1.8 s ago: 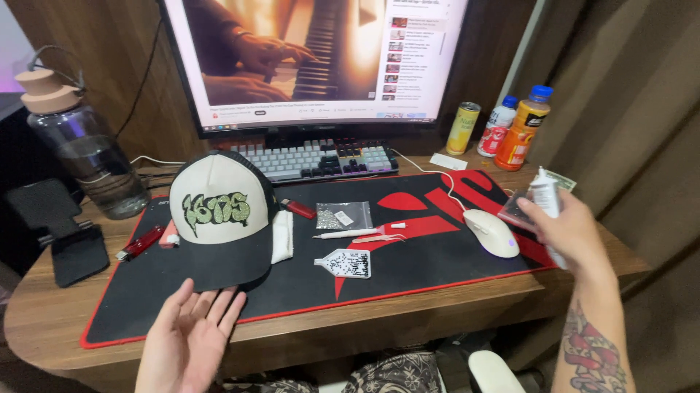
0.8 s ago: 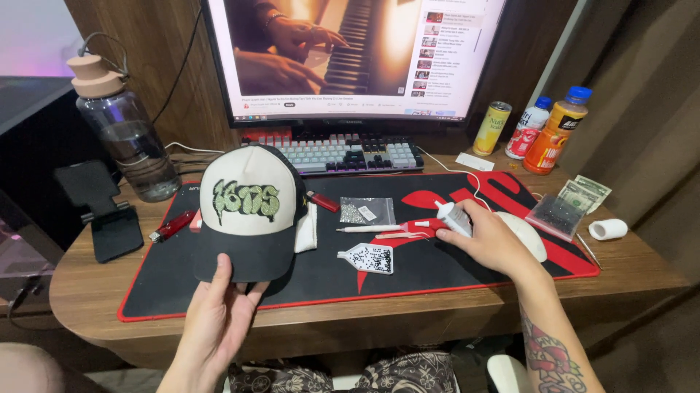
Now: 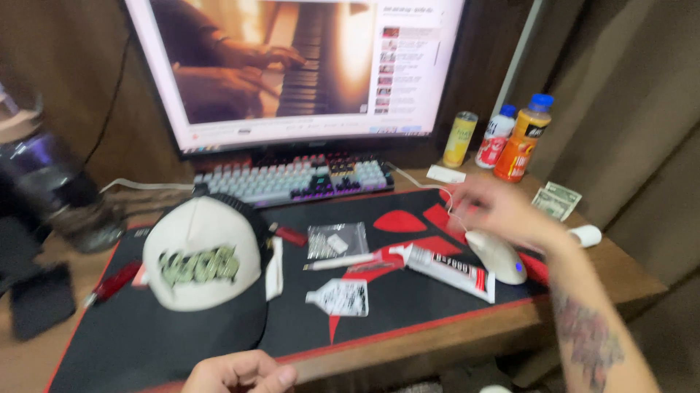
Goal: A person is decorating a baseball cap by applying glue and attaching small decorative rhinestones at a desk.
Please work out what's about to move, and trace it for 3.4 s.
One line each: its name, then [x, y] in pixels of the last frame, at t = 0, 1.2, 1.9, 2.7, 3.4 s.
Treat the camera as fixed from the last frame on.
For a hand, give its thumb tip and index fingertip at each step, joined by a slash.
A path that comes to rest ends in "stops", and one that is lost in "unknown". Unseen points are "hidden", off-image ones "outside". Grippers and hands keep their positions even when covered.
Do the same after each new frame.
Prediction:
black and white baseball cap: [206, 267] [206, 267] [206, 267] [206, 267] [249, 180]
B-7000 glue tube: [446, 271] [446, 271] [446, 271] [446, 271] [503, 212]
orange drink bottle: [523, 140] [487, 135] [546, 131] [510, 150] [510, 150]
blue bottle cap: [541, 100] hidden [412, 200] [409, 194] [409, 194]
right hand: [457, 218]/[452, 194] [464, 163]/[488, 128] [525, 137]/[568, 123] [453, 211]/[454, 199] [497, 202]/[515, 163]

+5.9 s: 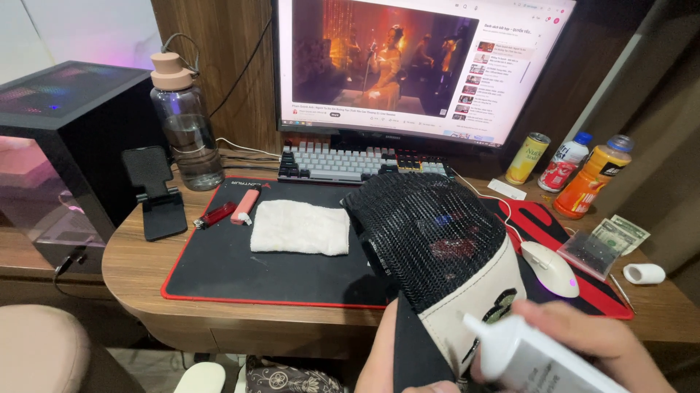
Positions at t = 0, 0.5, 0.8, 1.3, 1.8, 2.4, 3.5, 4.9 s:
black and white baseball cap: hidden hidden hidden [441, 254] [431, 238] [425, 234] stops
B-7000 glue tube: [547, 366] [524, 373] [519, 368] [547, 363] [537, 356] [530, 349] stops
right hand: [518, 303]/[479, 355] outside/[511, 329] outside/[498, 315] [478, 355]/[491, 291] [450, 302]/[480, 266] [454, 309]/[482, 270] [453, 306]/[484, 272] [460, 306]/[490, 273]

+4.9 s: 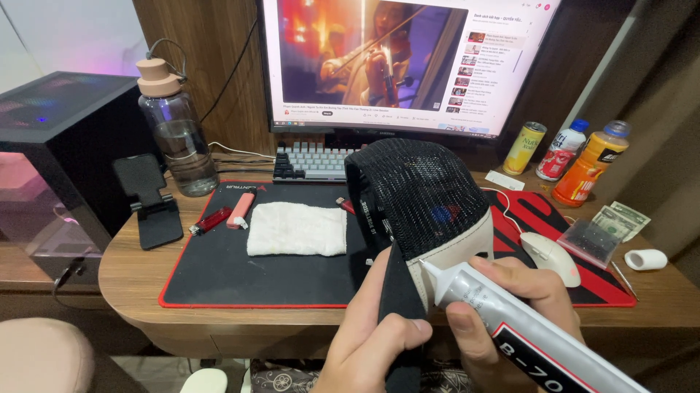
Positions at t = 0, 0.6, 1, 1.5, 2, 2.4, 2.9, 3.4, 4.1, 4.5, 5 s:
black and white baseball cap: [419, 231] [420, 231] [420, 231] [420, 231] [422, 232] [421, 232] [421, 232] [421, 230] [429, 268] [300, 197] [232, 175]
B-7000 glue tube: [530, 341] [536, 339] [538, 339] [540, 342] [549, 341] [547, 341] [561, 339] [563, 337] [622, 263] [553, 199] [476, 204]
left hand: [421, 329]/[415, 244] [420, 329]/[418, 245] [423, 332]/[423, 244] [423, 334]/[436, 244] [425, 339]/[442, 246] [424, 339]/[443, 247] [426, 338]/[444, 247] [428, 341]/[442, 246] [401, 303]/[412, 234] [258, 208]/[263, 190] [185, 194]/[192, 167]
right hand: [456, 304]/[485, 269] [464, 300]/[492, 269] [468, 301]/[495, 270] [470, 302]/[496, 269] [475, 301]/[502, 269] [477, 303]/[502, 268] [482, 300]/[494, 261] [491, 297]/[508, 257] [598, 238]/[575, 200] [545, 202]/[600, 132] [461, 212]/[465, 184]

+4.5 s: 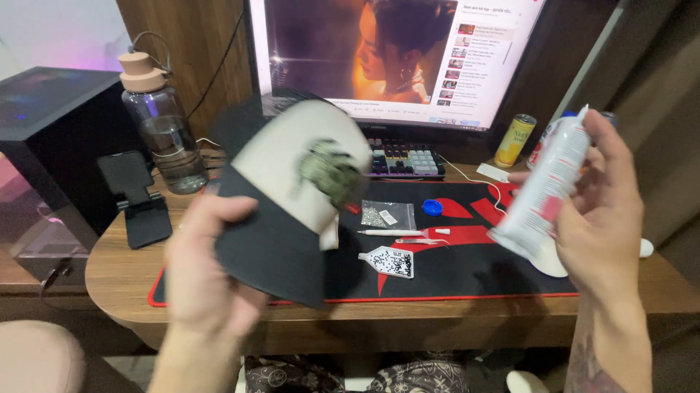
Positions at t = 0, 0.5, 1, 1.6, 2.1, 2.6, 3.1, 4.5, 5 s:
black and white baseball cap: [290, 191] [219, 169] [244, 179] [239, 176] [170, 164] [199, 172] [277, 204] [276, 189] [273, 190]
B-7000 glue tube: [544, 188] [468, 195] [464, 216] [465, 217] [491, 238] stops
white rhinestone picker pen: [394, 233] [394, 233] [394, 233] [394, 233] [376, 233] [409, 253] [417, 332] [411, 221] [412, 220]
left hand: [248, 202]/[253, 185] [170, 189]/[177, 162] [196, 197]/[207, 169] [190, 196]/[200, 164] [111, 192]/[117, 179] [148, 206]/[156, 156] [225, 250]/[246, 167] [232, 228]/[252, 155] [229, 228]/[247, 152]
right hand: [536, 192]/[589, 120] [453, 204]/[457, 176] [451, 227]/[454, 203] [450, 230]/[455, 203] [383, 236]/[385, 232] [418, 253]/[421, 229] [423, 335]/[420, 327] [395, 236]/[394, 248] [395, 236]/[395, 248]

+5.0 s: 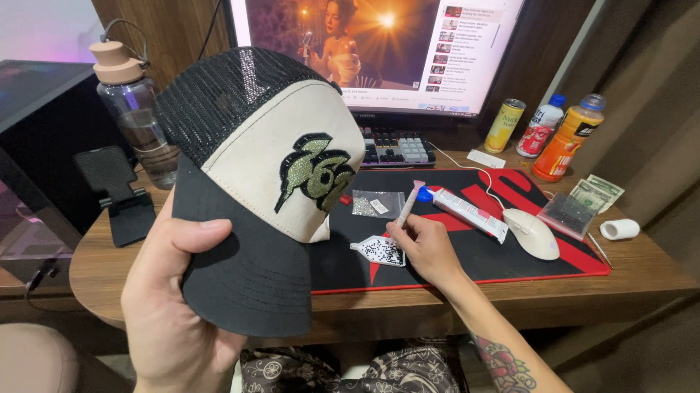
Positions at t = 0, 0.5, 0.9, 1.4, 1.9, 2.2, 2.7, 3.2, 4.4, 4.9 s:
black and white baseball cap: [260, 183] [261, 183] [291, 195] [406, 230] [393, 226] [393, 223] [394, 224] [393, 226] [402, 243] [396, 246]
white rhinestone picker pen: [406, 210] [405, 210] [475, 187] [558, 335] [529, 325] [531, 321] [536, 319] [535, 316] [562, 254] [554, 240]
left hand: [214, 224]/[232, 144] [215, 224]/[234, 145] [270, 245]/[275, 199] [411, 342]/[384, 243] [416, 344]/[395, 244] [415, 346]/[387, 247] [414, 345]/[389, 248] [414, 345]/[388, 246] [408, 326]/[411, 234] [402, 312]/[402, 227]
right hand: [389, 226]/[389, 238] [389, 226]/[389, 239] [446, 196]/[433, 202] [477, 309]/[459, 287] [455, 296]/[443, 276] [455, 292]/[443, 274] [452, 287]/[440, 272] [448, 279]/[438, 269] [499, 251]/[471, 250] [493, 241]/[463, 239]

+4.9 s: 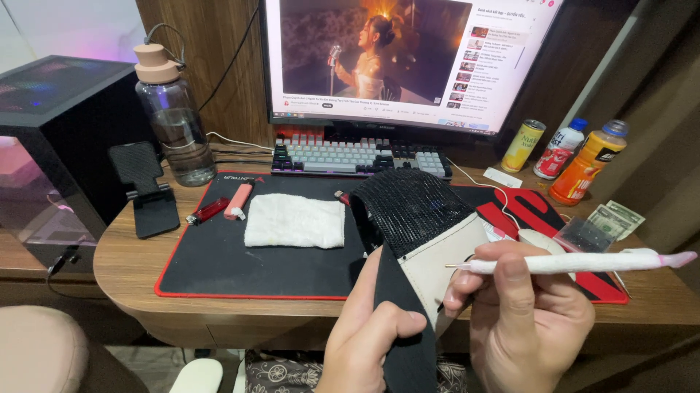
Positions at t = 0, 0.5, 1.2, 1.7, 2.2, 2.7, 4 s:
black and white baseball cap: [416, 257] [366, 232] [317, 198] [324, 202] [326, 204] [329, 205] [413, 252]
white rhinestone picker pen: [574, 263] [574, 218] [429, 230] [432, 230] [430, 231] [430, 230] [572, 301]
left hand: [419, 322]/[422, 238] [337, 259]/[345, 254] [306, 235]/[296, 181] [312, 237]/[286, 183] [315, 239]/[298, 182] [319, 239]/[311, 182] [420, 333]/[391, 251]
right hand: [515, 258]/[483, 255] [512, 205]/[496, 209] [407, 245]/[404, 250] [413, 242]/[411, 250] [412, 243]/[409, 250] [410, 244]/[407, 251] [497, 276]/[490, 271]

